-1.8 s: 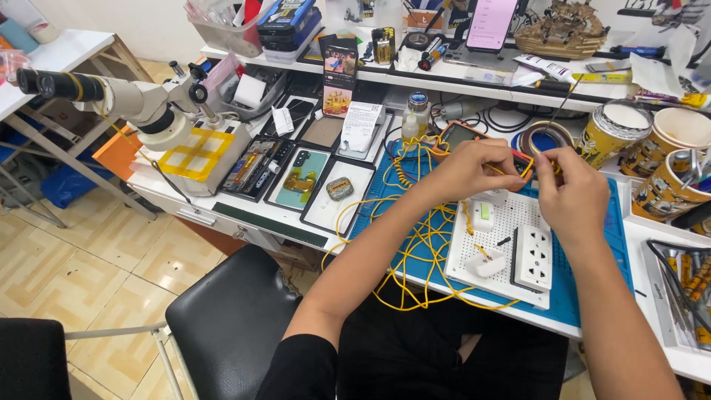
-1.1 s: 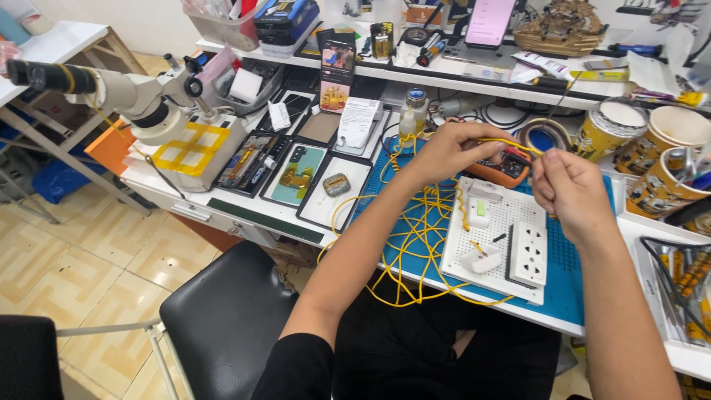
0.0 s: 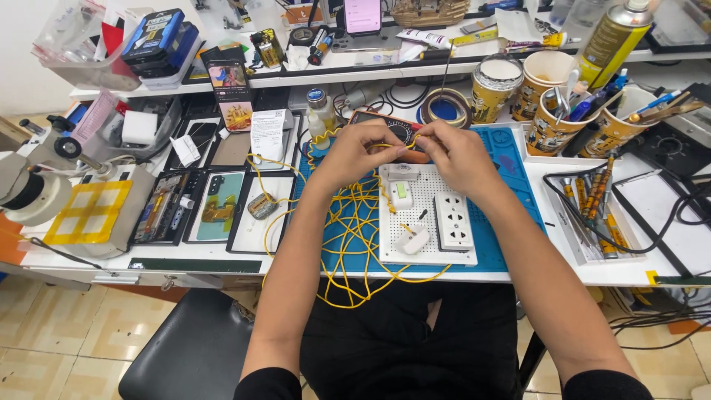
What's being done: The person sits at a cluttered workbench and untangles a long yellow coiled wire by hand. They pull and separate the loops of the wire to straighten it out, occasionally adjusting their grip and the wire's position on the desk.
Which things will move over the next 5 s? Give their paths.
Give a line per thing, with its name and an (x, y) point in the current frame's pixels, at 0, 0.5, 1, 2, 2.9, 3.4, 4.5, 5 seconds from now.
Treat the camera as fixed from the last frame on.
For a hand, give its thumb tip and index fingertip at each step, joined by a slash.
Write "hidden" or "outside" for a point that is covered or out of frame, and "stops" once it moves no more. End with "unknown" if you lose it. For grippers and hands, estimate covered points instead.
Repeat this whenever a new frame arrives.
yellow coiled wire: (389, 146) (398, 120) (307, 186) outside (479, 319) (457, 341) (438, 358) (445, 358)
left hand: (404, 151)/(406, 148) (401, 124)/(402, 125) (408, 140)/(415, 137) (263, 382)/(249, 372) (362, 382)/(364, 386) (320, 390)/(328, 386) (434, 371)/(444, 361) (439, 365)/(448, 358)
right hand: (420, 139)/(418, 135) (432, 133)/(425, 151) (424, 140)/(424, 154) unknown

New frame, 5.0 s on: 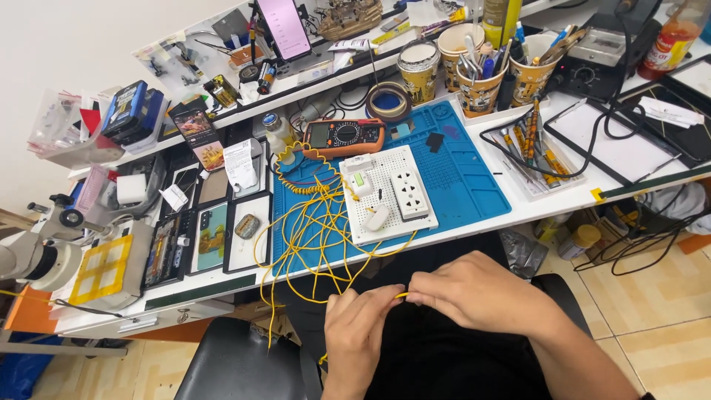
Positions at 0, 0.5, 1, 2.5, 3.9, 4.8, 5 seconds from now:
yellow coiled wire: (402, 294) (391, 309) (388, 307) (385, 283) (381, 280) (384, 288) (389, 289)
left hand: (394, 300)/(401, 292) (370, 308)/(386, 296) (383, 311)/(394, 312) (376, 290)/(377, 283) (380, 284)/(393, 284) (374, 286)/(383, 286) (384, 290)/(396, 291)
right hand: (413, 298)/(432, 300) (400, 317)/(408, 336) (396, 312)/(407, 320) (401, 286)/(396, 277) (403, 277)/(390, 273) (397, 294)/(392, 282) (399, 293)/(397, 284)

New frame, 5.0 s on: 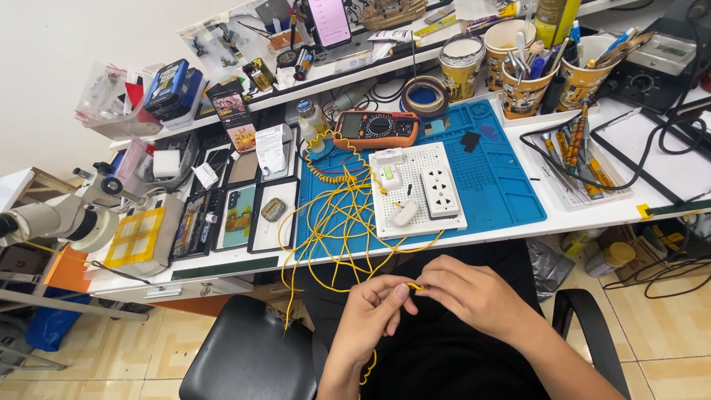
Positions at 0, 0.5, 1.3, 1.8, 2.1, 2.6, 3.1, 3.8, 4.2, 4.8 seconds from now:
yellow coiled wire: (412, 286) (412, 284) (407, 282) (407, 286) (405, 303) (412, 281) (417, 302) (416, 299) (425, 300) (416, 289)
left hand: (406, 285)/(418, 289) (404, 284)/(419, 288) (398, 287)/(407, 285) (395, 287)/(403, 286) (401, 294)/(404, 306) (405, 286)/(402, 285) (413, 299)/(431, 306) (411, 301)/(418, 302) (417, 305)/(424, 304) (416, 290)/(422, 293)
right hand: (423, 291)/(421, 281) (419, 283)/(429, 283) (420, 282)/(423, 282) (422, 283)/(419, 311) (418, 308)/(419, 307) (430, 280)/(430, 298) (425, 302)/(433, 306) (426, 296)/(442, 301) (429, 299)/(445, 310) (420, 286)/(420, 289)

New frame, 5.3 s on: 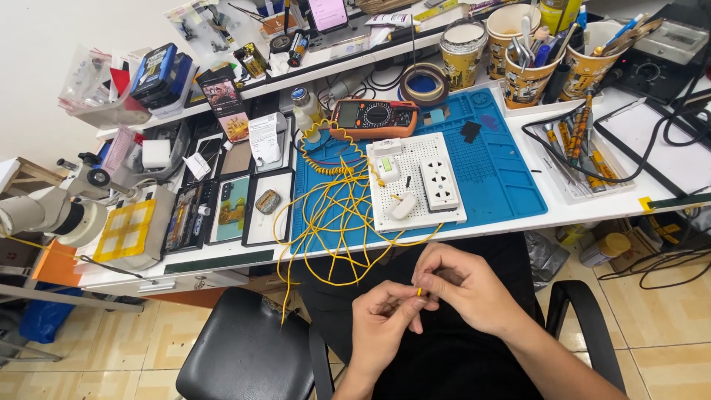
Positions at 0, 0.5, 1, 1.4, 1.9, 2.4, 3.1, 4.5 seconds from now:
yellow coiled wire: (419, 292) (425, 286) (419, 285) (419, 285) (417, 292) (432, 304) (428, 276) (429, 278)
left hand: (424, 300)/(423, 297) (419, 296)/(429, 285) (416, 290)/(424, 282) (412, 289)/(425, 288) (415, 300)/(424, 300) (428, 307)/(443, 298) (413, 286)/(418, 278) (419, 286)/(421, 293)
right hand: (418, 279)/(419, 286) (427, 270)/(428, 276) (426, 273)/(428, 275) (426, 272)/(429, 272) (428, 278)/(426, 279) (440, 278)/(438, 279) (416, 282)/(412, 278) (420, 282)/(414, 279)

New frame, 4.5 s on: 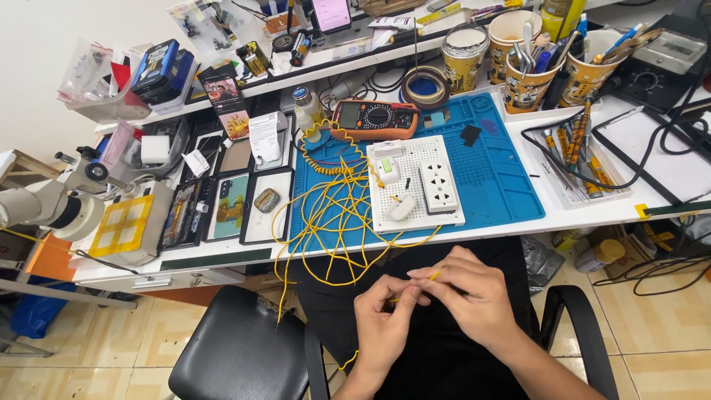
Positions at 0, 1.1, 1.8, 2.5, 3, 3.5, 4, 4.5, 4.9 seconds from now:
yellow coiled wire: (429, 278) (423, 274) (425, 269) (427, 273) (436, 282) (444, 287) (425, 277) (440, 291) (436, 286)
left hand: (419, 285)/(420, 293) (408, 282)/(418, 273) (404, 282)/(418, 269) (416, 286)/(433, 286) (431, 299)/(447, 290) (432, 303)/(448, 290) (414, 286)/(429, 282) (434, 306)/(437, 301) (419, 289)/(420, 285)
right hand: (420, 281)/(414, 278) (435, 261)/(428, 258) (444, 255)/(437, 250) (452, 252)/(436, 247) (447, 252)/(433, 264) (454, 248)/(438, 256) (443, 263)/(427, 267) (457, 267)/(448, 279) (453, 270)/(439, 276)

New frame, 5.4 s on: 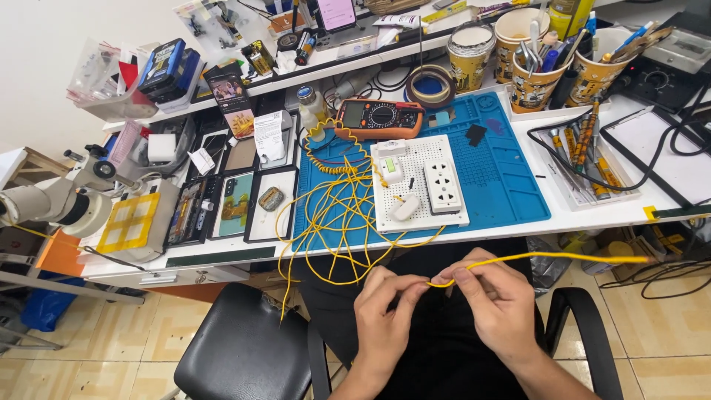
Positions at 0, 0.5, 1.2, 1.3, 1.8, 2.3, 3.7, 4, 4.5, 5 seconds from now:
yellow coiled wire: (441, 286) (440, 282) (460, 287) (458, 286) (455, 274) (458, 288) (435, 276) (442, 279) (425, 289) (420, 283)
left hand: (425, 285)/(428, 282) (424, 277)/(426, 273) (442, 316)/(451, 306) (439, 308)/(447, 297) (425, 288)/(431, 280) (413, 277)/(418, 267) (423, 284)/(426, 280) (415, 280)/(419, 271) (419, 295)/(419, 285) (409, 282)/(410, 277)
right hand: (457, 271)/(444, 283) (457, 272)/(440, 276) (485, 240)/(471, 251) (489, 241)/(471, 253) (519, 242)/(497, 249) (434, 279)/(425, 274) (446, 261)/(435, 268) (430, 276)/(422, 274) (427, 283)/(417, 281) (426, 276)/(420, 271)

